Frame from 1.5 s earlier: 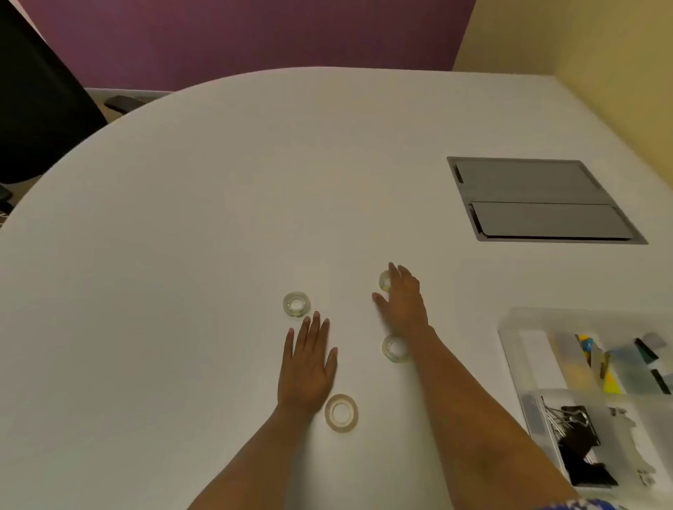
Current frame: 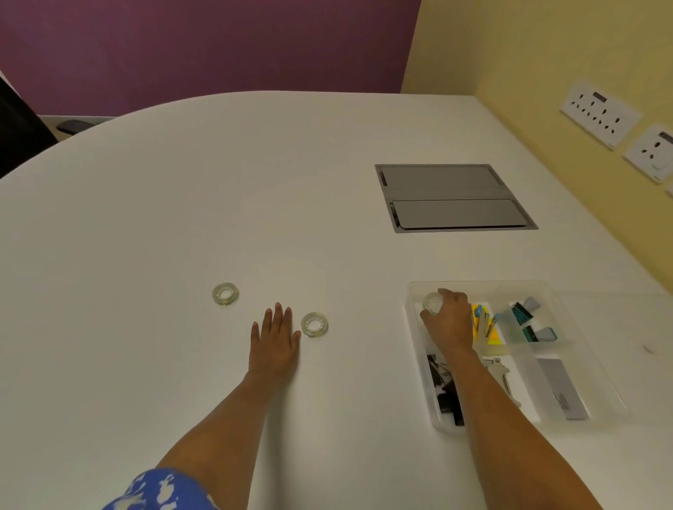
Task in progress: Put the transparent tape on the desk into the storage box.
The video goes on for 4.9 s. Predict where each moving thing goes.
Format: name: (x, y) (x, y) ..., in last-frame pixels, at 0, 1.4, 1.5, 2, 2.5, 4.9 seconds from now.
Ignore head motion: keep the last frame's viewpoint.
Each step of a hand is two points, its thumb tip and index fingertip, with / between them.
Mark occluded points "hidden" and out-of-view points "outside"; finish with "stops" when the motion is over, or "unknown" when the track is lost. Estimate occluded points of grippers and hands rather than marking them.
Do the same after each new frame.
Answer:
small clear tape roll: (314, 324) (314, 324) (314, 324) (314, 323) (388, 281) (440, 311)
right hand: (427, 312)/(441, 291) (412, 287)/(419, 272) (385, 280)/(390, 263) (309, 334)/(311, 303) (376, 289)/(389, 266) (239, 295)/(242, 273)

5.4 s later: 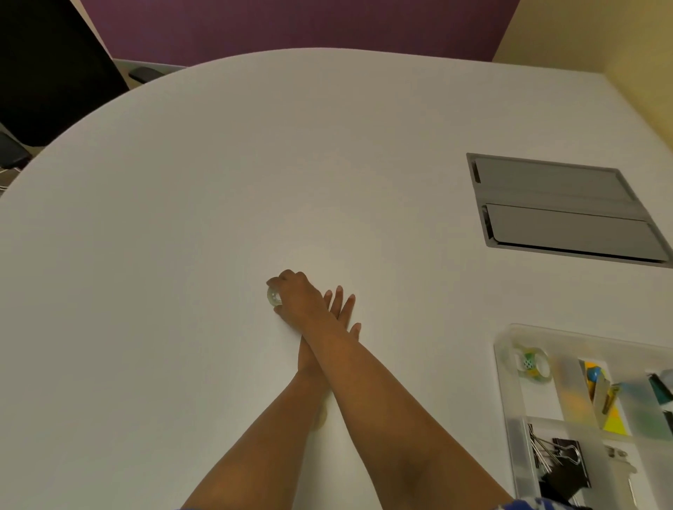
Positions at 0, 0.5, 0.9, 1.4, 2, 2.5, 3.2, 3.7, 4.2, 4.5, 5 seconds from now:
small clear tape roll: (276, 295) (368, 280) (489, 320) (524, 368) (524, 374) (525, 381) stops
wider clear tape roll with white core: (320, 417) (320, 417) (320, 417) (320, 417) (320, 417) (320, 417) (308, 412) (355, 376) (517, 369) (567, 390) hidden
right hand: (280, 303)/(273, 278) (361, 289)/(365, 260) (477, 330)/(489, 300) (521, 386)/(526, 357) (530, 369)/(523, 337) (368, 376)/(367, 348) (296, 425)/(311, 379) (342, 384)/(363, 344) (500, 376)/(527, 341) (546, 397)/(560, 360) (549, 389)/(553, 367)

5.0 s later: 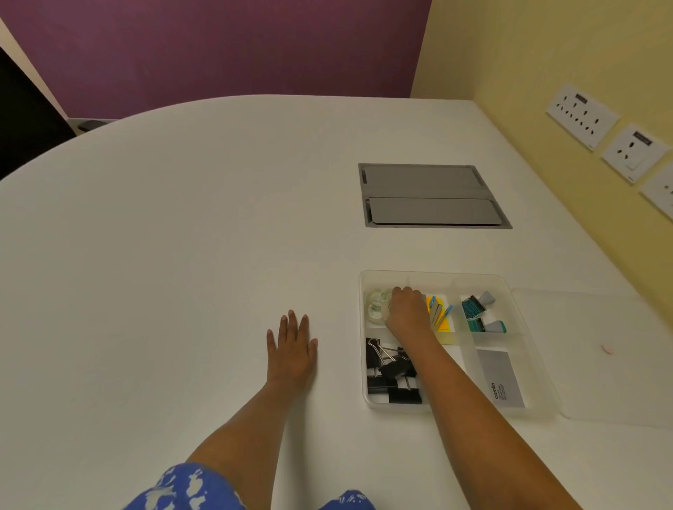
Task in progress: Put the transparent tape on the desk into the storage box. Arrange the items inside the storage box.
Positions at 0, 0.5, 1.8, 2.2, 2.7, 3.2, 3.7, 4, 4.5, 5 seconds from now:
left hand: (311, 337)/(301, 313) (311, 337)/(301, 313) (378, 296)/(383, 289) (379, 297)/(382, 292) (378, 306)/(381, 301) (376, 302)/(378, 298) (377, 294)/(375, 291) (377, 297)/(372, 299) stops
right hand: (393, 313)/(397, 298) (394, 312)/(395, 295) (401, 302)/(394, 293) (403, 299)/(394, 294) (401, 299)/(396, 294) (404, 304)/(397, 302) (398, 291)/(395, 285) (393, 302)/(393, 296) (396, 326)/(401, 313) (402, 292)/(397, 286)

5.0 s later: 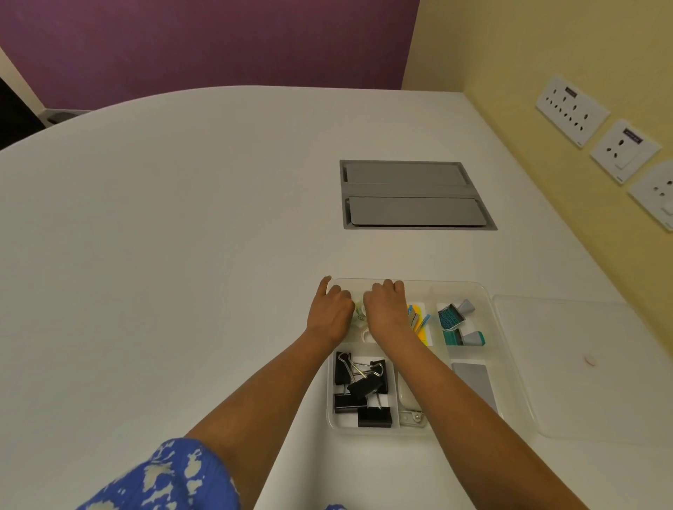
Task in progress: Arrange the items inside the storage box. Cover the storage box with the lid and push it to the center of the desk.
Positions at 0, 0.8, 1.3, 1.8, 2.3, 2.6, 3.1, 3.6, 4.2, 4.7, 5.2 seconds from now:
left hand: (348, 305)/(348, 306) (362, 316)/(348, 296) (358, 312)/(347, 293) (357, 314)/(347, 290) (344, 325)/(345, 318) (354, 315)/(352, 309) (350, 315)/(346, 310) (346, 315)/(343, 311) (348, 307)/(344, 308) (343, 330)/(341, 325) (430, 327)/(424, 316)
right hand: (376, 302)/(371, 295) (363, 307)/(363, 291) (367, 305)/(371, 294) (368, 306)/(373, 293) (376, 307)/(371, 301) (368, 317)/(364, 313) (372, 316)/(370, 316) (375, 317)/(374, 312) (376, 313)/(375, 304) (383, 348)/(385, 338) (477, 355)/(478, 339)

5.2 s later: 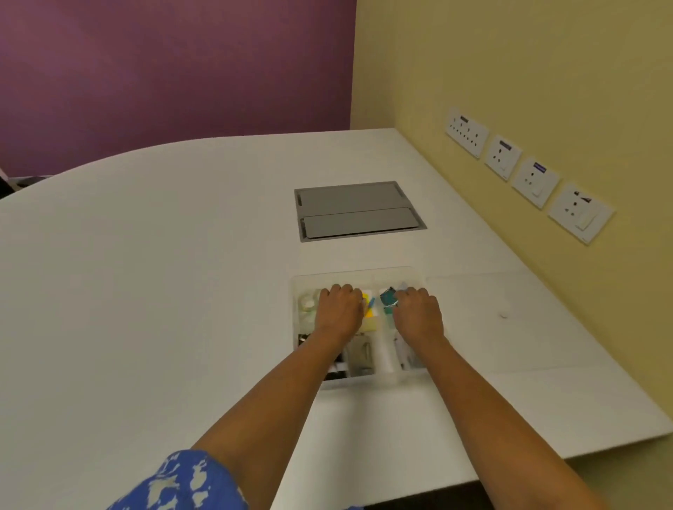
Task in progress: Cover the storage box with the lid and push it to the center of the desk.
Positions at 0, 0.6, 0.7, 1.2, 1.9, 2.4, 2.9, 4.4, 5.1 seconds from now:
clear plastic box lid: (503, 318) (503, 318) (503, 318) (502, 318) (501, 293) (477, 239) (440, 211) (368, 317) (362, 324)
left hand: (365, 295)/(362, 290) (480, 293)/(466, 282) (482, 298)/(464, 285) (467, 305)/(439, 293) (457, 238)/(443, 232) (424, 174)/(426, 172) (350, 185)/(368, 174) (291, 283)/(290, 291) (289, 278)/(288, 292)
right hand: (406, 315)/(407, 304) (538, 313)/(542, 298) (547, 317)/(553, 300) (546, 309)/(555, 298) (552, 288)/(557, 288) (547, 244)/(533, 239) (523, 231)/(512, 228) (421, 283)/(431, 280) (419, 266)/(419, 282)

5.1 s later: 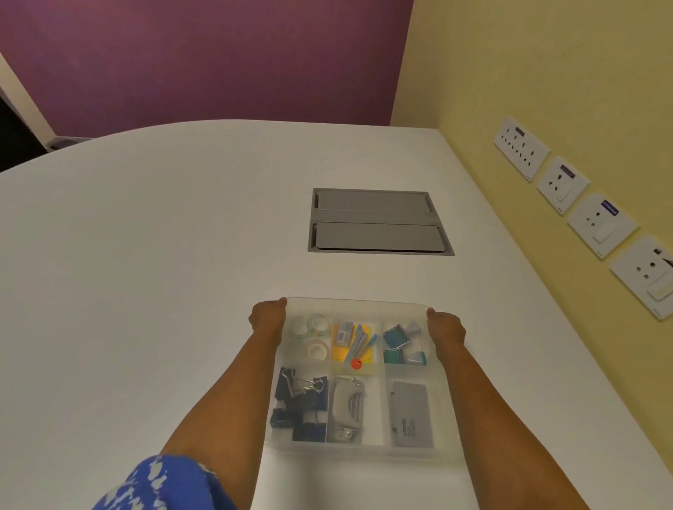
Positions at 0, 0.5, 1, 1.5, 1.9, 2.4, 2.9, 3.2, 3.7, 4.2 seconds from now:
left hand: (282, 298)/(279, 312) (286, 297)/(278, 310) (285, 299)/(280, 311) (297, 323)/(285, 304) (292, 356)/(284, 335) (292, 368)/(282, 344) (293, 366)/(282, 345) (326, 345)/(307, 316) (346, 358)/(329, 300) (345, 359)/(332, 301)
right hand: (435, 307)/(433, 324) (421, 306)/(429, 319) (427, 308)/(429, 322) (418, 328)/(433, 310) (420, 361)/(433, 340) (422, 377)/(434, 354) (417, 375)/(435, 351) (392, 350)/(412, 322) (375, 360)/(385, 306) (373, 358)/(382, 306)

